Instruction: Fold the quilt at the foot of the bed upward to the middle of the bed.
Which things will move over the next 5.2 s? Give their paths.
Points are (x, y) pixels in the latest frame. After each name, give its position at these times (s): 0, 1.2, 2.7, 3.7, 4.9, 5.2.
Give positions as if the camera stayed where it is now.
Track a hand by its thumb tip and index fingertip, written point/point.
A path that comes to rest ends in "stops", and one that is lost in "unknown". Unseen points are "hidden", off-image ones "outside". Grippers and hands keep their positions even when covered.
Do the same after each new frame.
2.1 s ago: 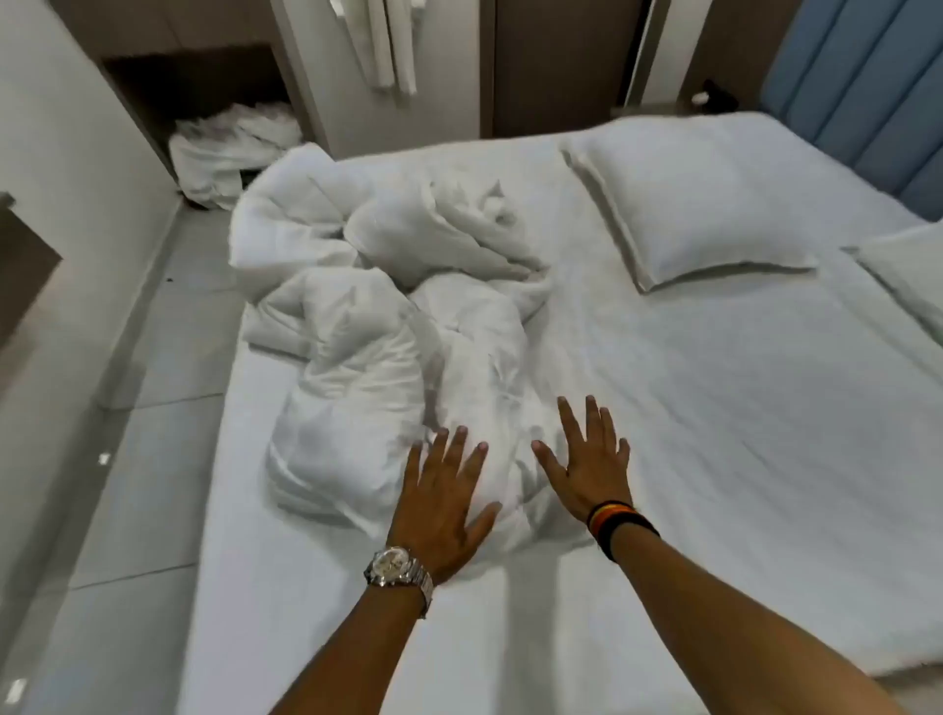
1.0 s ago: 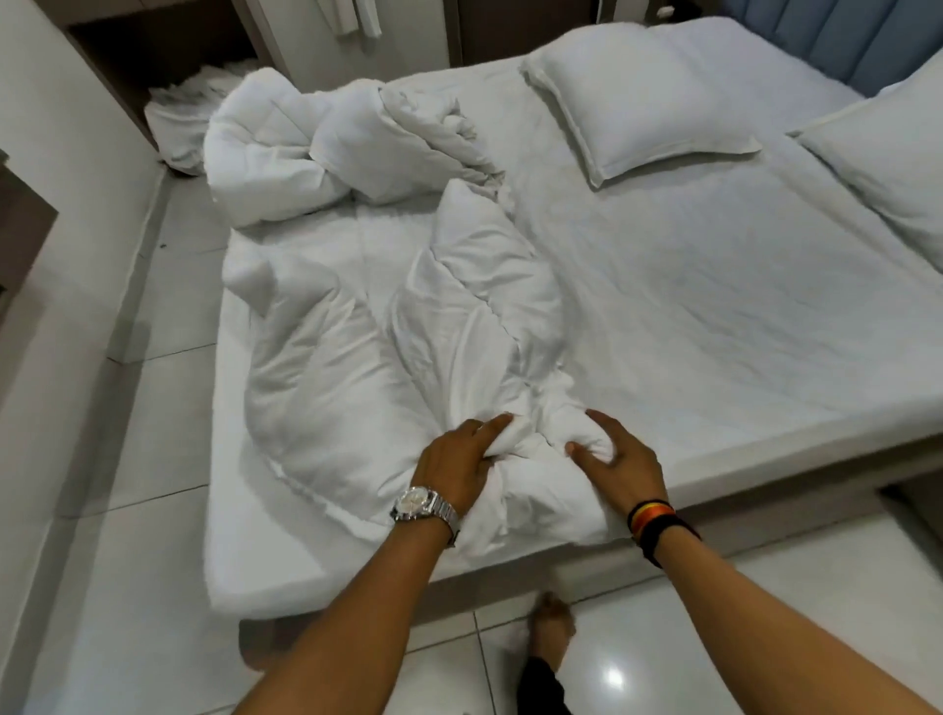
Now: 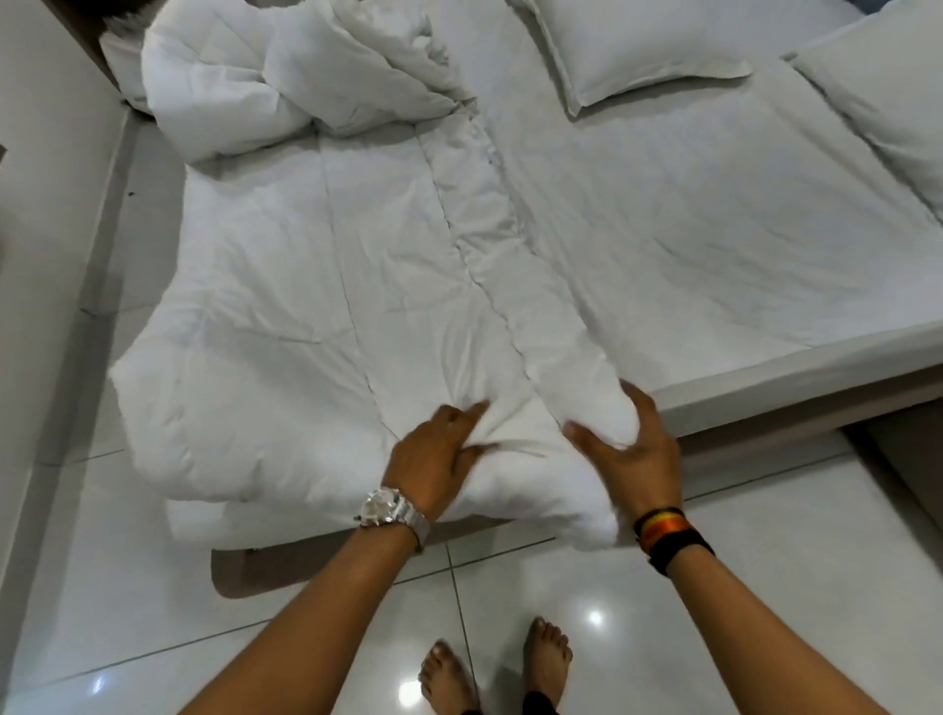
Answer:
white quilt: (354, 273) (297, 322) (373, 335) (332, 299) (283, 218) (264, 161)
left hand: (487, 439)/(482, 398) (137, 469)/(109, 449) (375, 456)/(344, 429) (308, 439)/(287, 405) (233, 263)/(226, 235) (254, 260)/(256, 231)
right hand: (568, 429)/(613, 384) (194, 444)/(218, 391) (536, 392)/(594, 377) (360, 428)/(385, 377) (300, 254)/(336, 234) (311, 242)/(348, 227)

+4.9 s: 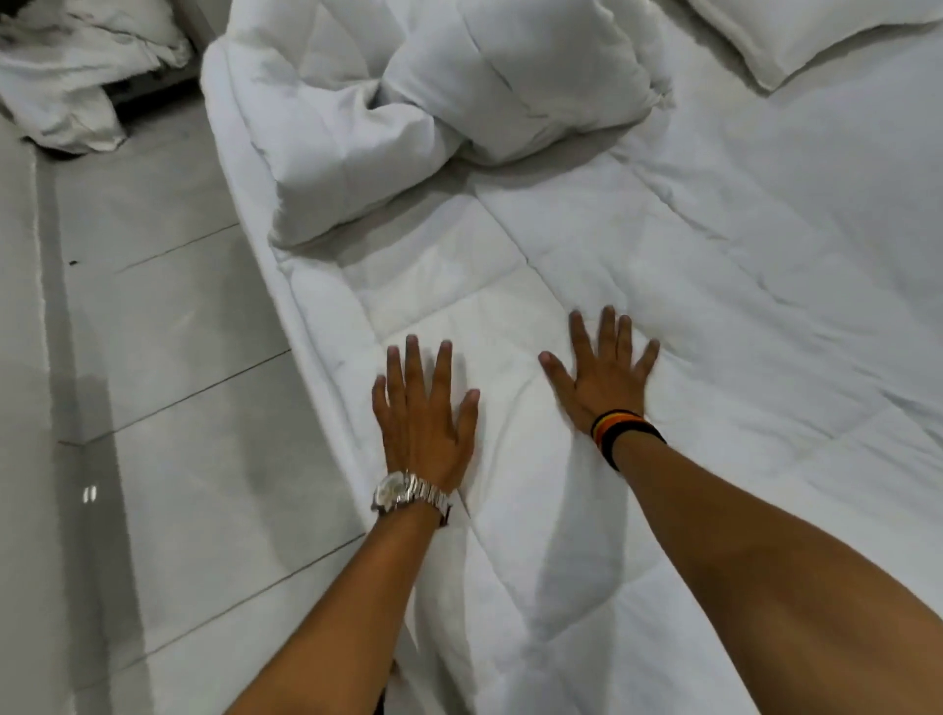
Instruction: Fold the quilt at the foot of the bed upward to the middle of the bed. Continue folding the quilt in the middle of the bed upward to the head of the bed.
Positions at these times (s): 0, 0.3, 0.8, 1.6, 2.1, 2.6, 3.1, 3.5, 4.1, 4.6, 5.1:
white quilt: (545, 310) (502, 241) (466, 185) (413, 104) outside (393, 78) (391, 71) (408, 86) (361, 32) outside outside
left hand: (467, 391)/(439, 346) (457, 369)/(441, 322) (434, 286)/(437, 242) (373, 25)/outside outside (263, 27)/(219, 18) (278, 12)/outside (378, 92)/(376, 63) outside outside outside
right hand: (547, 354)/(580, 313) (546, 330)/(585, 297) (506, 244)/(549, 221) (470, 35)/(546, 43) outside (479, 66)/(520, 62) (450, 53)/(490, 41) (500, 43)/(541, 46) outside outside outside

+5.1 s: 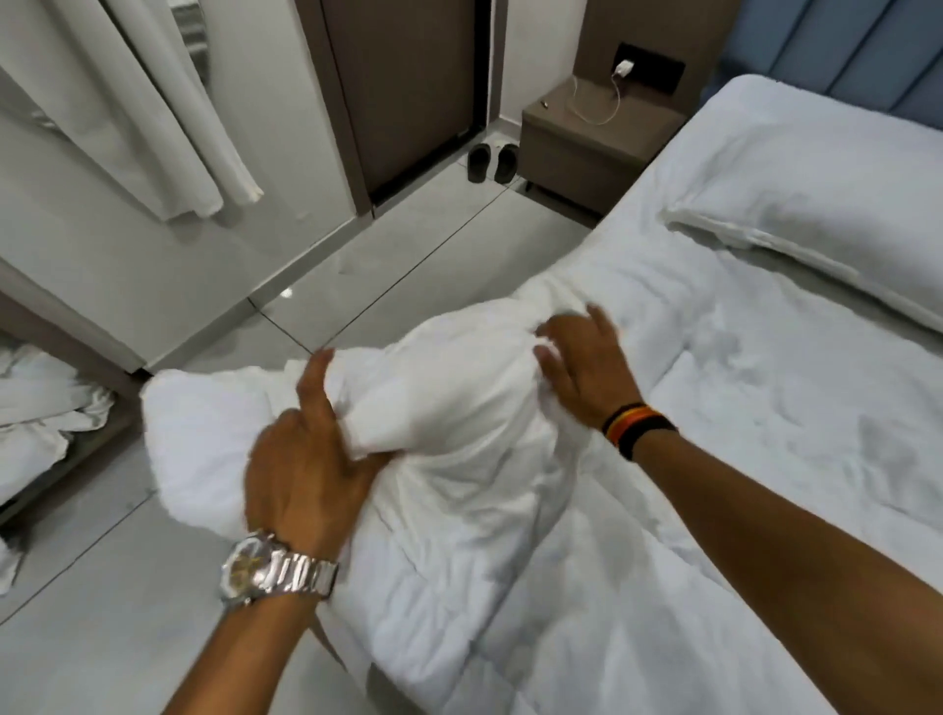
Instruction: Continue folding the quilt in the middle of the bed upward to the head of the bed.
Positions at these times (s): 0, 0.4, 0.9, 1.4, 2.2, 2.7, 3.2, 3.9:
white quilt: (575, 516) (591, 514) (513, 430) (468, 394) (507, 418) (533, 415) (563, 378) (502, 286)
left hand: (398, 437)/(314, 347) (354, 407)/(341, 414) (408, 320)/(424, 371) (357, 308)/(311, 290) (380, 334)/(379, 354) (492, 213)/(497, 210) (590, 236)/(605, 231) (562, 161)/(627, 217)
right hand: (543, 341)/(543, 340) (506, 346)/(529, 367) (467, 298)/(512, 309) (441, 278)/(475, 284) (454, 292)/(486, 283) (439, 330)/(483, 339) (496, 302)/(537, 332) (502, 249)/(518, 308)

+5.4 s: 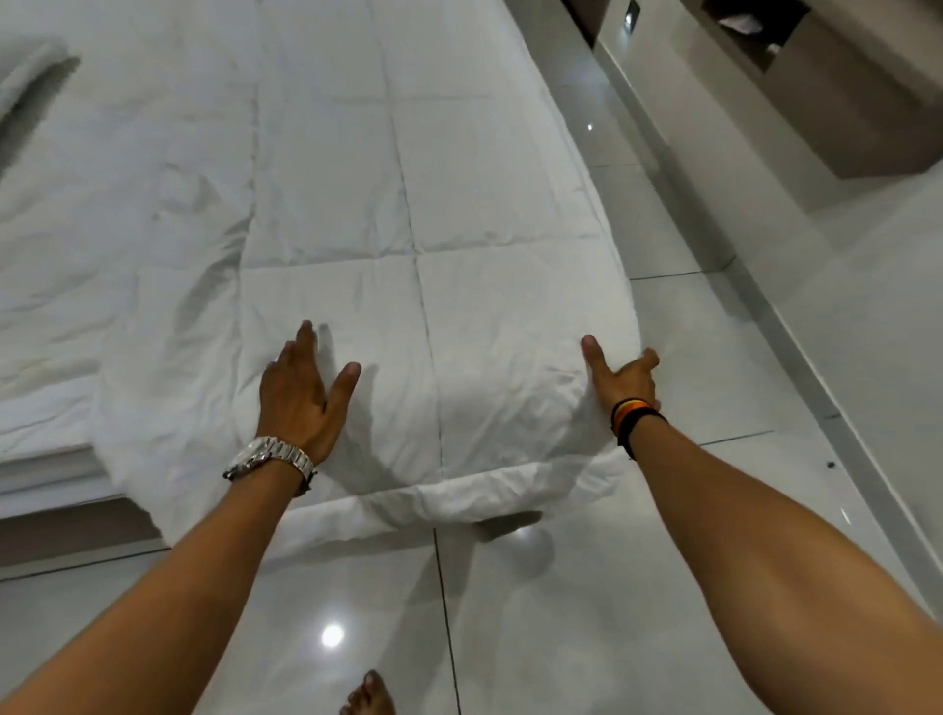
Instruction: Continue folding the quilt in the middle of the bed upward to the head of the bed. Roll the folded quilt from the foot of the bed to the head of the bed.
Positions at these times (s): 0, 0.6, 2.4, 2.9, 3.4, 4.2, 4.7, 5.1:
white quilt: (383, 265) (397, 287) (365, 76) (368, 98) (377, 94) outside (349, 15) (360, 37)
left hand: (350, 366)/(305, 331) (183, 428)/(112, 456) (121, 131)/(154, 163) (304, 263)/(267, 222) (298, 212)/(278, 225) (265, 29)/(230, 101) (323, 94)/(289, 71) (337, 157)/(291, 128)
right hand: (587, 334)/(642, 354) (600, 413)/(606, 426) (601, 62)/(569, 124) (500, 260)/(528, 237) (520, 171)/(530, 209) (508, 15)/(556, 79) (454, 88)/(473, 85) (468, 148)/(501, 131)

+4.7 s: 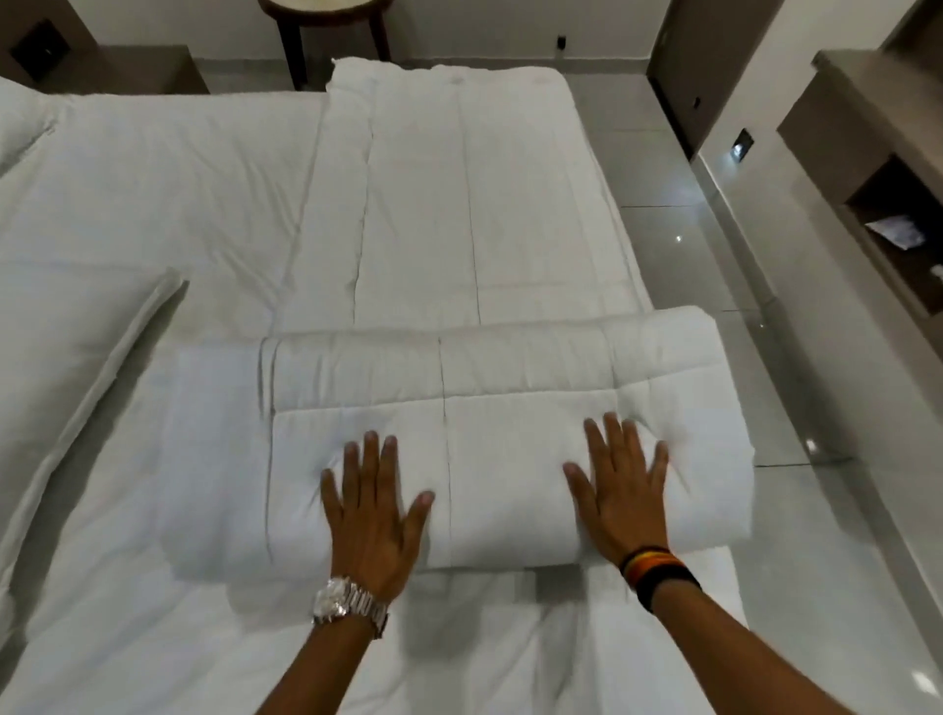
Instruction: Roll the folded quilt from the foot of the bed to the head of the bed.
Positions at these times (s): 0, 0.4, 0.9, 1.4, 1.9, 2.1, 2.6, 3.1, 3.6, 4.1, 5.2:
white quilt: (457, 369) (466, 380) (461, 374) (514, 498) outside outside (517, 618) (526, 645) (491, 562) outside (490, 563)
left hand: (422, 492)/(387, 443) (430, 563)/(383, 510) (421, 416)/(395, 398) (445, 595)/(411, 609) outside outside (451, 645)/(404, 573) outside (449, 636)/(408, 579) outside (443, 465)/(405, 433)
right hand: (569, 467)/(588, 430) (579, 537)/(617, 493) (550, 402)/(571, 386) (659, 597)/(664, 613) outside outside (692, 633)/(695, 573) outside (626, 619)/(658, 554) outside (587, 542)/(606, 474)

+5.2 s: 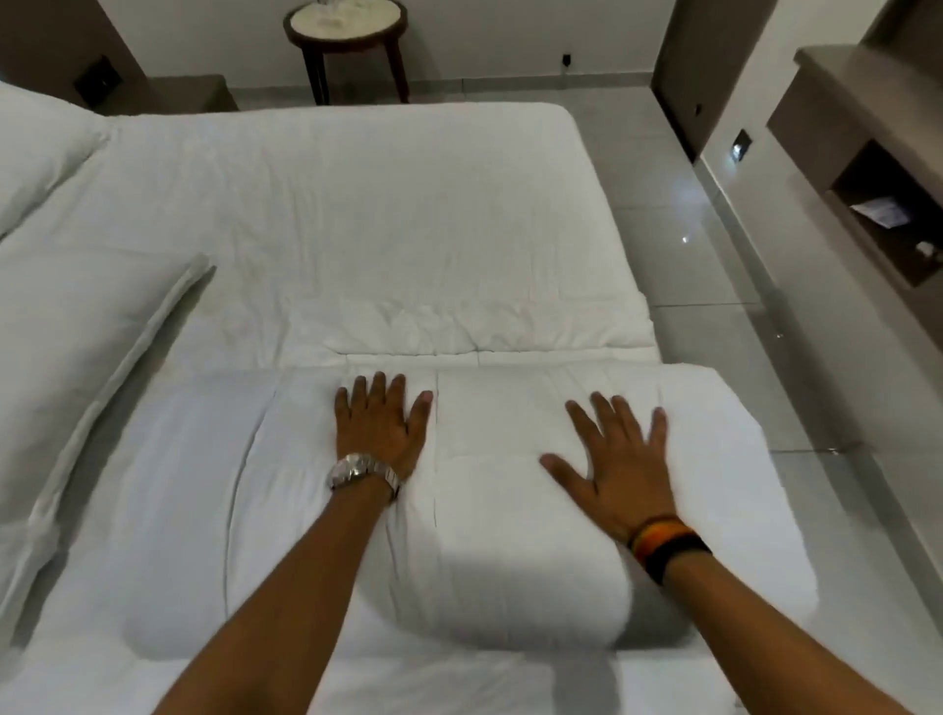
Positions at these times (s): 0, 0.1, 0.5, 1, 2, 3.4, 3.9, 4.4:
white quilt: (464, 486) (460, 488) (469, 516) (445, 448) (471, 714) (488, 601) (507, 633) (508, 626)
left hand: (423, 398)/(395, 380) (433, 393)/(403, 381) (472, 650)/(402, 562) (461, 464)/(420, 420) (437, 574)/(382, 539) (310, 564)/(246, 529) (375, 568)/(310, 535) outside
right hand: (548, 461)/(572, 412) (543, 440)/(567, 397) (572, 667)/(611, 552) (526, 469)/(549, 414) (556, 608)/(611, 544) (550, 559)/(573, 462) (428, 561)/(447, 453) (437, 483)/(462, 428)

